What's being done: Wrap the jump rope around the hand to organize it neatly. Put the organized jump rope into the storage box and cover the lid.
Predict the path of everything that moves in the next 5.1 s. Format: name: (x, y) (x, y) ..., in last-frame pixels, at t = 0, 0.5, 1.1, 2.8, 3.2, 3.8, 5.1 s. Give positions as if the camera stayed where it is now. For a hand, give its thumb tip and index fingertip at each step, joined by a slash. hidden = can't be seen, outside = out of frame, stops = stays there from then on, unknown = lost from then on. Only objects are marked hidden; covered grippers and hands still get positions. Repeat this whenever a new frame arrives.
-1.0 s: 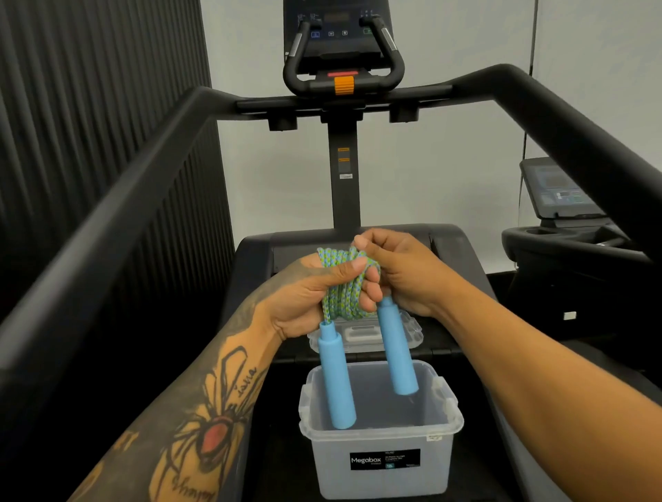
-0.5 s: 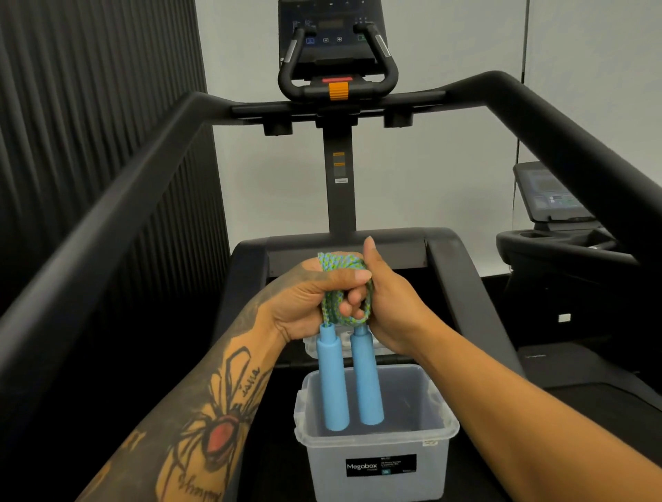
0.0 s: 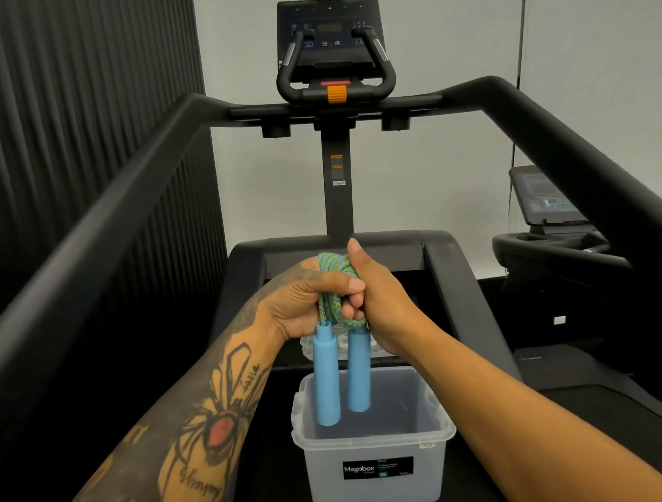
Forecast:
green jump rope with blue handles: (337, 308) (341, 305) (334, 309) (365, 438) (364, 443) (361, 438) (361, 438)
left hand: (364, 290)/(362, 294) (345, 278)/(352, 274) (327, 300)/(332, 299) (354, 429)/(360, 433) unknown
right hand: (347, 241)/(346, 285) (341, 280)/(336, 275) (334, 285)/(330, 286) (371, 422)/(368, 429) (375, 427)/(374, 435) (367, 371)/(367, 376) (364, 273)/(369, 253)

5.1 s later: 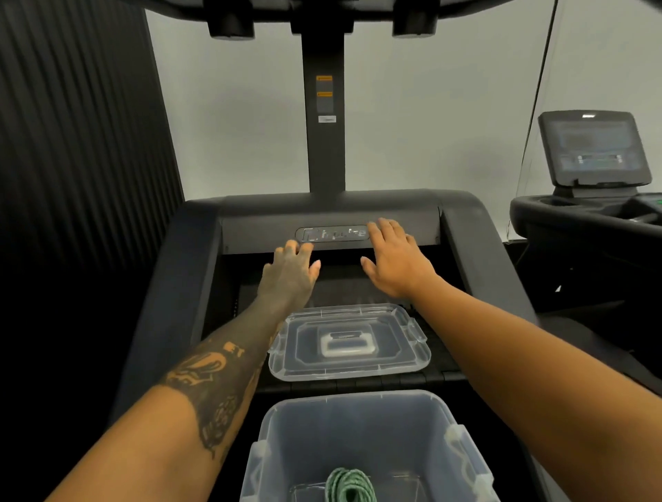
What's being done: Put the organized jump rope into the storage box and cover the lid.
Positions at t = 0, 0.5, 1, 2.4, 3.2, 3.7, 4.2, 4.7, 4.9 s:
clear plastic lid with white handle: (348, 342) (346, 342) (348, 331) (369, 451) (368, 467) stops
left hand: (318, 260)/(310, 245) (284, 337)/(272, 328) (280, 315)/(271, 321) (275, 434)/(260, 400) (274, 453)/(275, 483) (274, 448)/(263, 459) (275, 447)/(262, 451) (318, 442)/(298, 399) (335, 463)/(315, 417)
right hand: (363, 257)/(372, 225) (401, 331)/(412, 313) (412, 312)/(428, 315) (446, 436)/(446, 403) (439, 433)/(440, 451) (436, 431)/(443, 452) (436, 430)/(455, 446) (439, 428)/(465, 448) (438, 423)/(459, 447)

